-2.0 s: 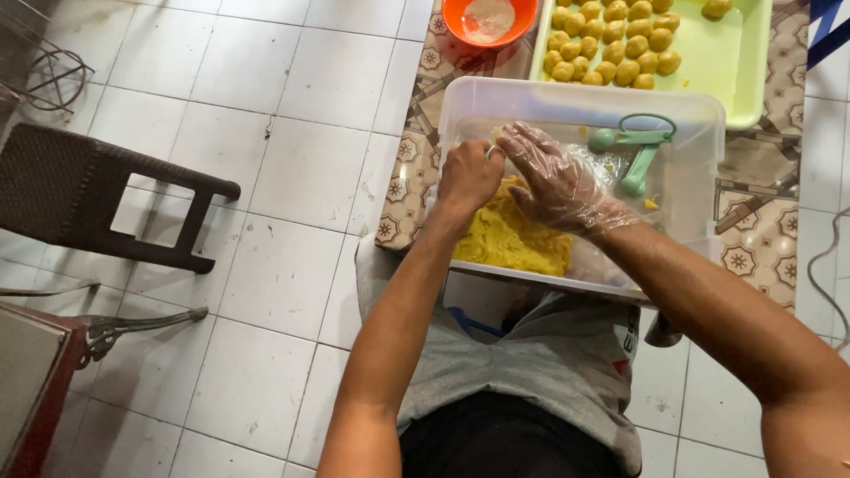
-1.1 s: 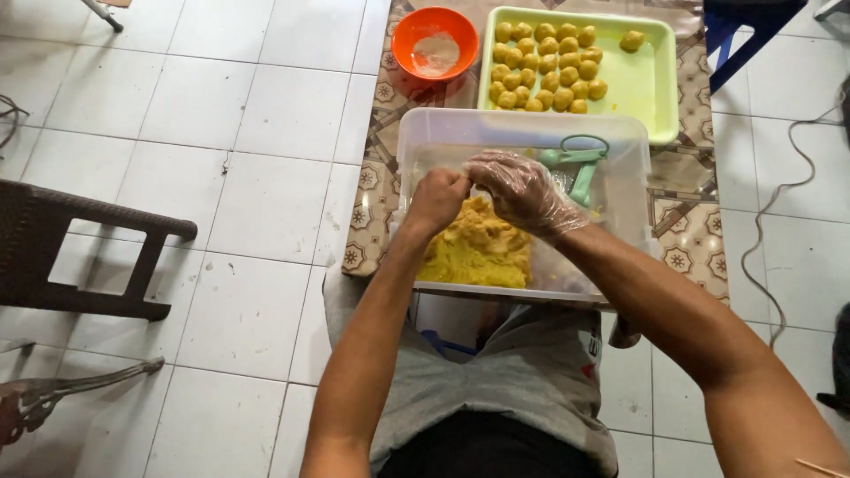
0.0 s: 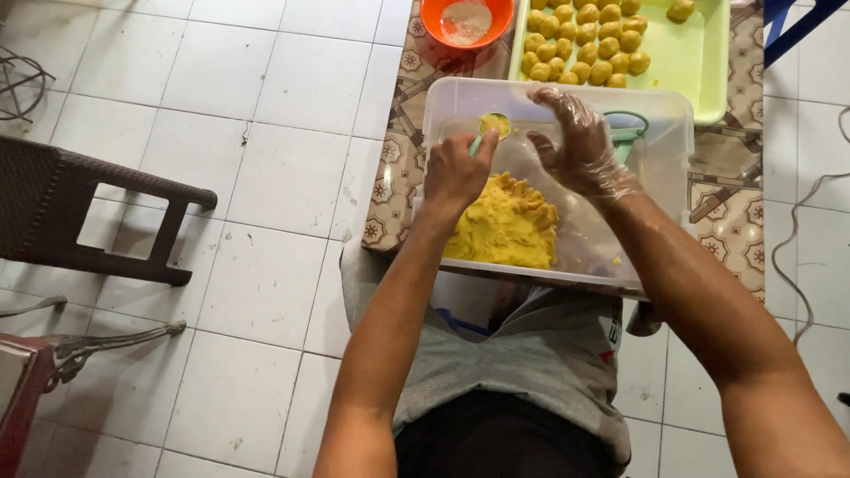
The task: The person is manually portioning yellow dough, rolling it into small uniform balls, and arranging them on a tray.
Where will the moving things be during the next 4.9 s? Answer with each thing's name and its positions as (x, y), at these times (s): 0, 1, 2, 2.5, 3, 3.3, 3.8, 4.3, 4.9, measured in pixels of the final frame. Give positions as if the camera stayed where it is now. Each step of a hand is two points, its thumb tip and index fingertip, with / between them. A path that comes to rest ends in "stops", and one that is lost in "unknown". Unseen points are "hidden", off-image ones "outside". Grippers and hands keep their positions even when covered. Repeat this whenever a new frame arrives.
small green measuring scoop: (479, 138) (484, 149) (497, 165) (492, 157) (489, 159) (488, 162) (495, 168) (489, 160) (495, 147)
small yellow dough ball: (495, 125) (497, 141) (514, 155) (508, 149) (504, 152) (502, 154) (511, 157) (503, 151) (502, 138)
left hand: (499, 132)/(488, 153) (495, 151)/(483, 165) (506, 167)/(494, 172) (501, 154)/(491, 167) (499, 156)/(486, 168) (498, 157)/(482, 170) (512, 165)/(487, 187) (496, 153)/(479, 184) (491, 151)/(493, 172)
right hand: (527, 131)/(535, 95) (523, 185)/(516, 166) (517, 159)/(527, 132) (537, 140)/(537, 114) (516, 191)/(522, 183) (536, 175)/(526, 151) (517, 158)/(524, 126) (519, 150)/(523, 125) (491, 148)/(501, 104)

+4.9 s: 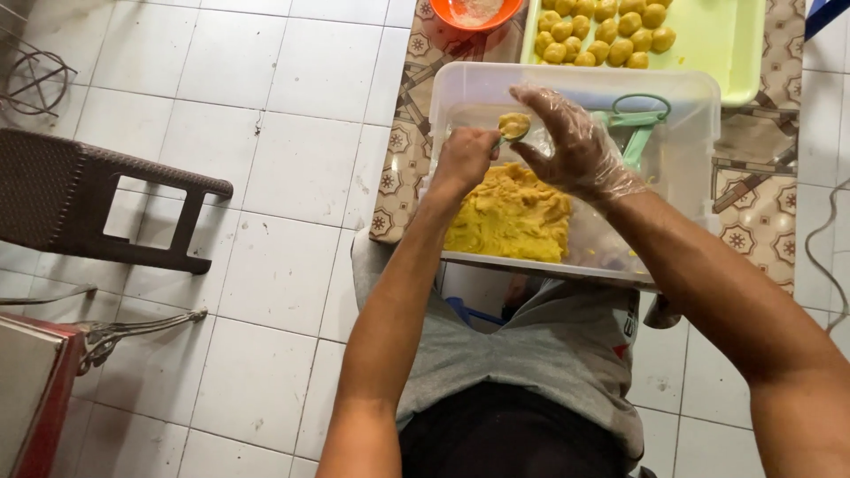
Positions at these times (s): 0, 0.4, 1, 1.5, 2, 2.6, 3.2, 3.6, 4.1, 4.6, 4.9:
small yellow dough ball: (514, 125) (521, 135) (512, 134) hidden hidden hidden (505, 126) (508, 131) (512, 138) (516, 144) (513, 137)
right hand: (501, 136)/(510, 90) (508, 150)/(510, 108) (505, 144)/(500, 118) (507, 142)/(495, 129) (516, 143)/(494, 134) (519, 136)/(499, 135) (507, 146)/(523, 81) (504, 147)/(493, 117) (511, 144)/(505, 139) (510, 144)/(509, 134) (516, 134)/(515, 134)

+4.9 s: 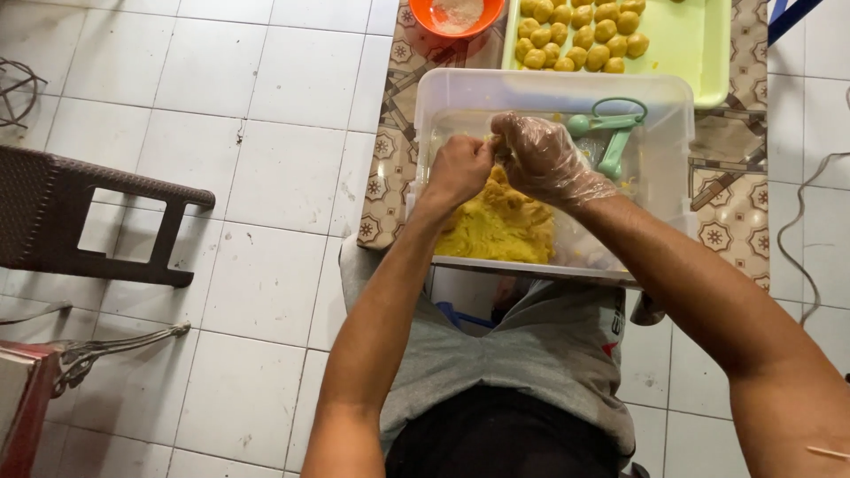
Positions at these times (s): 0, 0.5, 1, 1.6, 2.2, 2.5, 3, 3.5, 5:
small yellow dough ball: (497, 142) (511, 142) (517, 135) (521, 125) (525, 115) (549, 127) (530, 102) hidden hidden
left hand: (490, 153)/(493, 173) (487, 142)/(474, 151) (481, 137)/(471, 147) (483, 142)/(472, 152) (480, 146)/(471, 157) (480, 143)/(469, 154) (479, 148)/(470, 158) (486, 161)/(470, 154) (485, 154)/(475, 144)
right hand: (500, 138)/(499, 138) (505, 180)/(498, 126) (509, 145)/(498, 124) (548, 69)/(551, 133) (517, 120)/(511, 120) (538, 89)/(539, 122) (521, 119)/(519, 83) (564, 74)/(559, 134) (508, 112)/(537, 144)

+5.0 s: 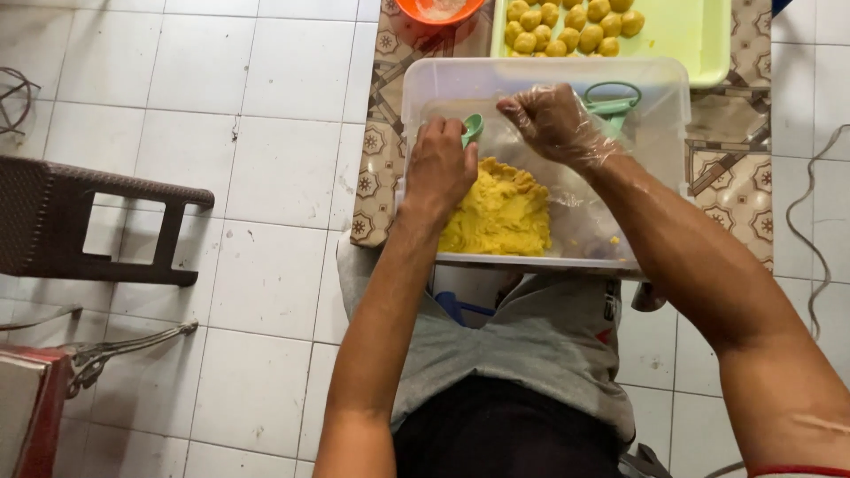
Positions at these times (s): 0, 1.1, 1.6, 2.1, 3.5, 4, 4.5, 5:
small yellow dough ball: hidden (545, 101) hidden hidden (522, 91) (514, 110) hidden hidden
left hand: (474, 145)/(464, 135) (508, 280)/(494, 244) (486, 251)/(469, 213) (502, 309)/(495, 291) (493, 119)/(489, 109) (503, 123)/(494, 117) (485, 141)/(481, 126) (478, 150)/(470, 137)
right hand: (496, 101)/(528, 133) (545, 116)/(524, 102) (534, 124)/(527, 122) (507, 138)/(555, 159) (496, 112)/(498, 92) (496, 120)/(506, 110) (486, 139)/(502, 134) (505, 109)/(507, 111)

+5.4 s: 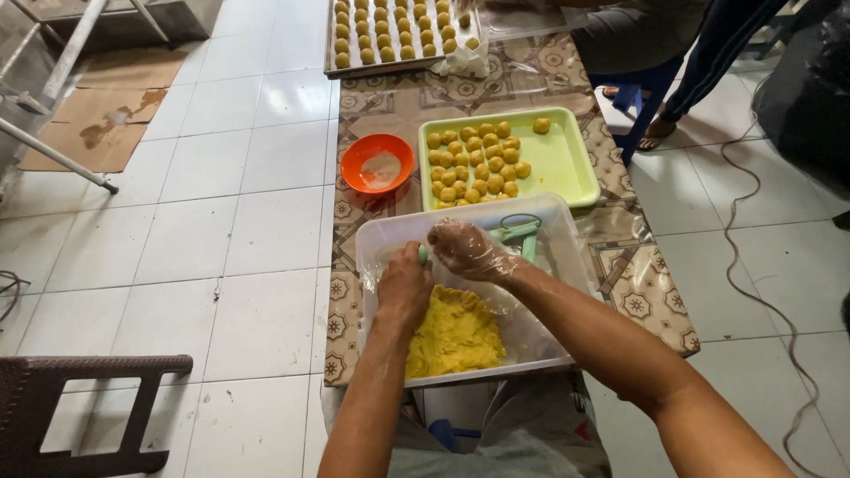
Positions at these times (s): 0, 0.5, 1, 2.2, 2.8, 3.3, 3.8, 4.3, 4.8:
left hand: (430, 268)/(424, 261) (441, 272)/(424, 243) (428, 277)/(414, 256) (421, 274)/(411, 257) (422, 275)/(412, 263) stops
right hand: (430, 241)/(429, 233) (426, 251)/(431, 248) (427, 264)/(426, 237) (428, 255)/(431, 248) (426, 266)/(447, 265) (437, 235)/(424, 227) (430, 246)/(432, 240) (433, 245)/(424, 237) (426, 257)/(433, 250)

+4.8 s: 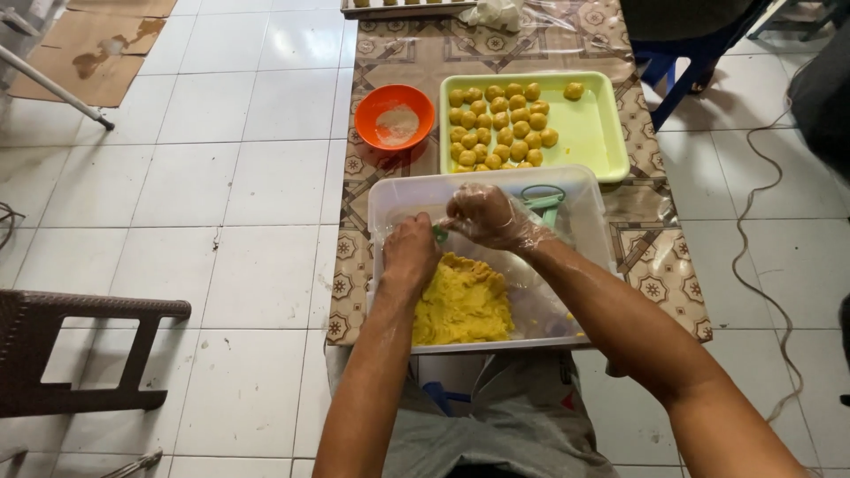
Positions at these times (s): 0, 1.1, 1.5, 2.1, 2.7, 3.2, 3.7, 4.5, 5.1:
left hand: (431, 241)/(428, 236) (431, 237)/(429, 234) (430, 237)/(428, 236) (430, 235)/(429, 232) (433, 238)/(431, 231) (444, 242)/(429, 228) (449, 239)/(436, 221) (446, 234)/(444, 211) (460, 240)/(449, 180)
right hand: (442, 225)/(449, 218) (442, 222)/(447, 216) (453, 220)/(454, 215) (440, 236)/(460, 233) (442, 235)/(440, 215) (439, 226)/(464, 236) (441, 223)/(451, 216) (438, 222)/(451, 216) (454, 206)/(465, 206)

